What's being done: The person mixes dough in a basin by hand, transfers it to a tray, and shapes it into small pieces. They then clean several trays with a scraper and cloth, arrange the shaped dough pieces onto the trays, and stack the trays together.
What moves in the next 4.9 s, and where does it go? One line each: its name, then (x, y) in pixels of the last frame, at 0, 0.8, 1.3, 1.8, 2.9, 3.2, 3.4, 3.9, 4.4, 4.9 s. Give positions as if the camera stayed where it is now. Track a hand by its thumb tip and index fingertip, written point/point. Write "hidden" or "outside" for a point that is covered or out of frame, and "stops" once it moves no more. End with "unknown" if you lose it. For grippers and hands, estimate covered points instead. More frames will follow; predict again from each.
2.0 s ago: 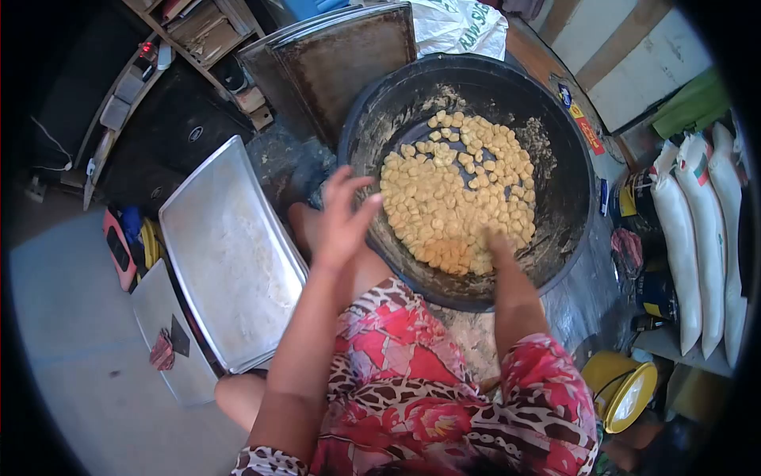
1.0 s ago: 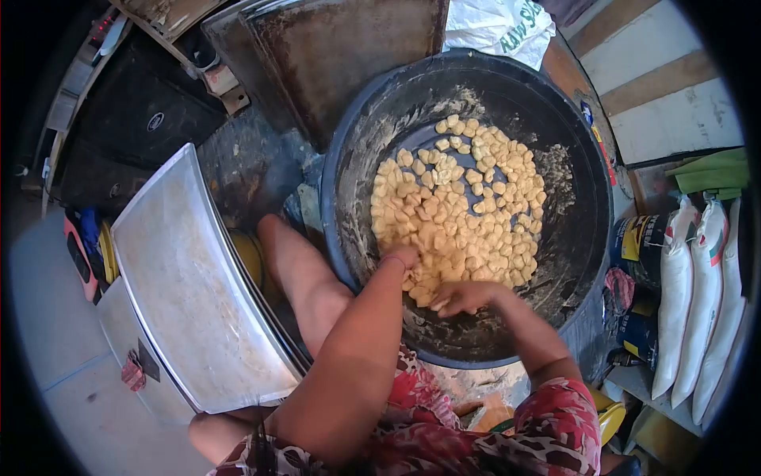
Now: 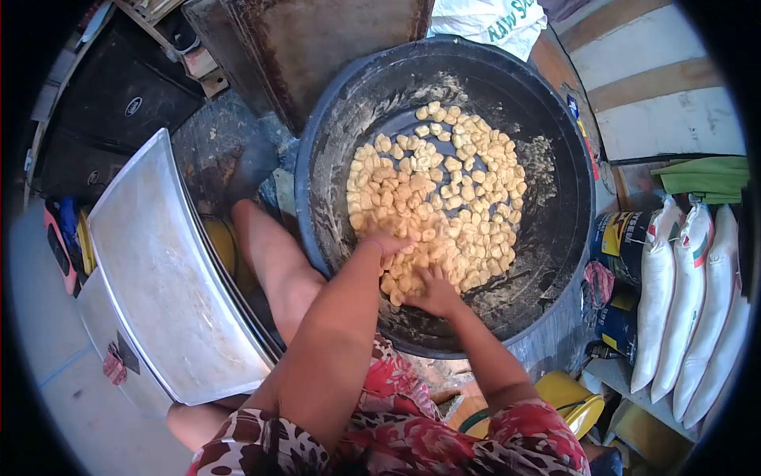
heap of dough pieces: (411, 264) (417, 273) (421, 264) (340, 285) (168, 316) stops
left hand: (417, 238)/(392, 210) (407, 297)/(405, 245) (405, 271)/(415, 241) (315, 309)/(298, 255) (172, 337)/(142, 324) stops
right hand: (406, 289)/(423, 260) (415, 300)/(437, 262) (421, 276)/(437, 243) (358, 309)/(385, 239) (181, 341)/(153, 302) stops

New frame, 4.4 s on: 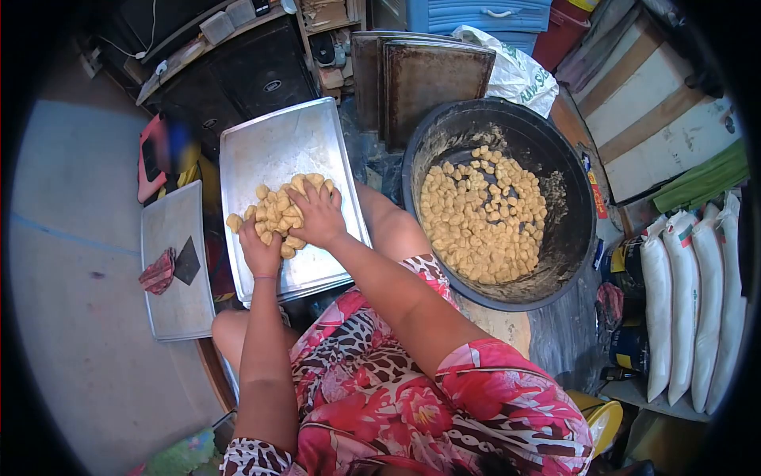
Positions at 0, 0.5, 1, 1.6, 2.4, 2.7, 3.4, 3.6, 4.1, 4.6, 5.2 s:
small dough piece: hidden hidden hidden hidden hidden hidden (248, 149) (246, 143) (236, 150) (225, 156) (230, 156)
right hand: (291, 229)/(290, 186) (291, 230)/(290, 187) (290, 229)/(291, 188) (291, 228)/(291, 187) (298, 235)/(291, 190) (277, 204)/(277, 169) (276, 185)/(270, 176) (260, 159)/(262, 139) (361, 124)/(359, 123) (326, 182)/(322, 177) (336, 172)/(335, 175)

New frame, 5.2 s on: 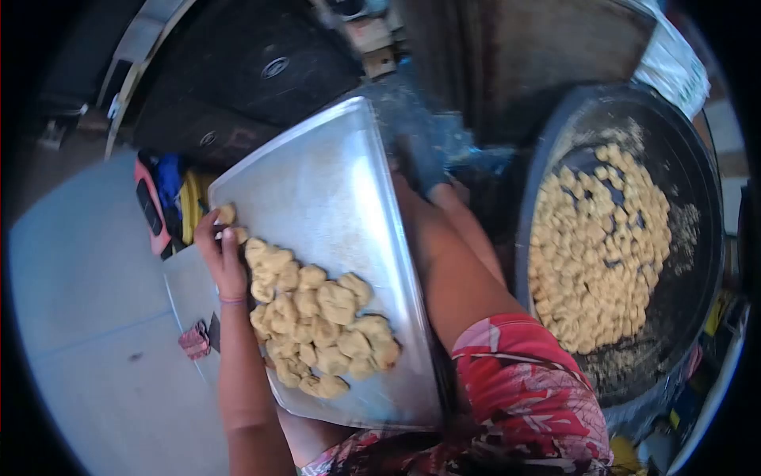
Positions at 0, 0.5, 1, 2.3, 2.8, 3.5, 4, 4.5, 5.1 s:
shiny metal baking tray: (327, 268) (327, 268) (327, 268) (325, 286) stops
small dough piece: (225, 214) (243, 203) (243, 203) (243, 203) (233, 212) hidden hidden (199, 233) (199, 233)
small dough piece: hidden (255, 223) (255, 223) (255, 223) (249, 231) (246, 180) (249, 180) (240, 188) (228, 200)
small dough piece: hidden hidden hidden hidden hidden (236, 202) (236, 191) (258, 182) (257, 177)
small dough piece: hidden hidden hidden hidden hidden (256, 218) (253, 223) (274, 166) (274, 166)
small dough piece: hidden hidden hidden (293, 228) (293, 228) (293, 228) (294, 229) (295, 230) (297, 153)
left hand: (228, 226)/(219, 208) (218, 225)/(206, 207) (235, 223)/(215, 201) (244, 302)/(240, 272) (227, 267)/(212, 237) (233, 210)/(224, 188) (233, 203)/(230, 185) (263, 192)/(260, 168) (239, 248)/(226, 225)
right hand: (400, 174)/(400, 175) (409, 109)/(402, 105) (295, 220)/(276, 196) (360, 180)/(355, 165) (234, 283)/(218, 245) (250, 204)/(234, 187) (259, 231)/(241, 212) (293, 230)/(276, 212) (276, 297)/(255, 265)

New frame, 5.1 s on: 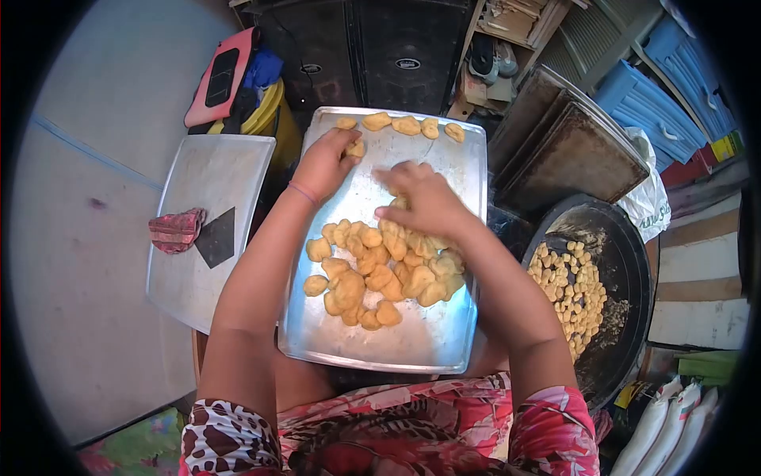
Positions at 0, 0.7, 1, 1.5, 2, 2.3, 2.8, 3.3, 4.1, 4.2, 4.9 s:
left hand: (358, 158)/(363, 135) (351, 141)/(353, 122) (370, 153)/(372, 135) (399, 150)/(401, 132) (390, 144)/(395, 127) (342, 119)/(340, 108) (363, 244)/(365, 225) (333, 156)/(333, 142) (366, 166)/(370, 156) (364, 165)/(368, 155) (367, 163)/(375, 146)
right hand: (387, 208)/(386, 176) (412, 177)/(413, 159) (406, 174)/(412, 155) (426, 183)/(431, 161) (461, 163)/(453, 148) (459, 155)/(454, 143) (400, 244)/(388, 221) (373, 177)/(377, 150) (400, 167)/(405, 152) (407, 169)/(413, 154) (410, 168)/(418, 152)

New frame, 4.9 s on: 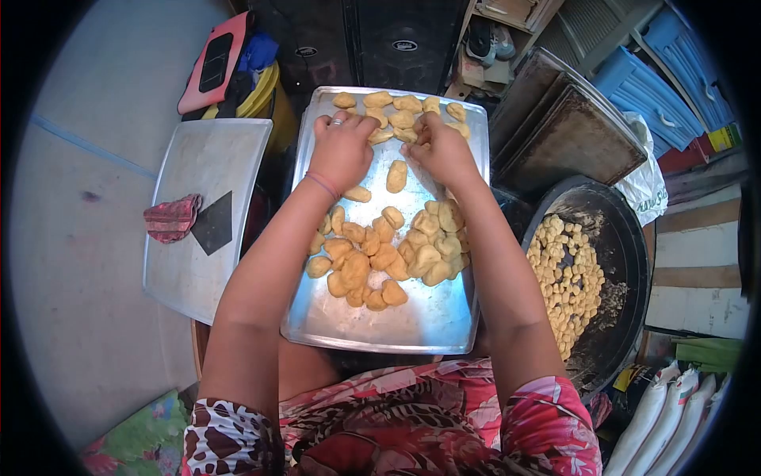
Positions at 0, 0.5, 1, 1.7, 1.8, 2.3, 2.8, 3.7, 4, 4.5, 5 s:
small dough piece: (357, 193) (357, 193) (357, 193) (344, 158) (346, 159) (335, 159) stops
left hand: (368, 141)/(376, 124) (392, 150)/(405, 140) (350, 199)/(357, 186) (344, 162)/(340, 151) (344, 164)/(343, 153) (341, 234)/(344, 222) (361, 186)/(363, 165) (360, 162)/(367, 145) (362, 166)/(365, 151) (396, 172)/(400, 155) (426, 167)/(428, 157)
right hand: (412, 145)/(420, 129) (433, 143)/(436, 138) (432, 188)/(431, 164) (447, 158)/(458, 144) (447, 156)/(461, 141) (391, 236)/(381, 216) (395, 176)/(403, 162) (414, 189)/(425, 170) (395, 176)/(409, 158) (415, 176)/(424, 157) (454, 174)/(468, 162)

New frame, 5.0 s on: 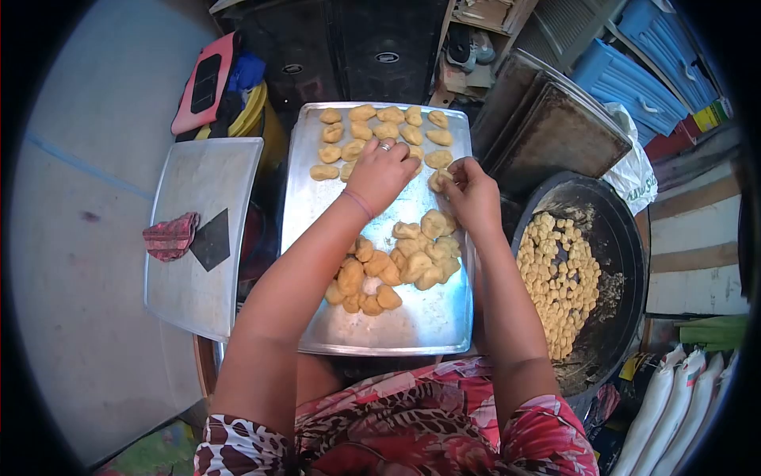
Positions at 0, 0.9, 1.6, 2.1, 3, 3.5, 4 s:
left hand: (411, 174)/(412, 164) (327, 198)/(327, 188) (353, 203)/(355, 194) (382, 207)/(388, 194) (317, 250)/(315, 230) (319, 219)/(313, 213) (341, 229)/(348, 217)
right hand: (438, 179)/(451, 167) (367, 191)/(368, 177) (400, 204)/(401, 188) (405, 220)/(413, 198) (396, 231)/(398, 213) (355, 233)/(354, 222) (363, 243)/(362, 225)

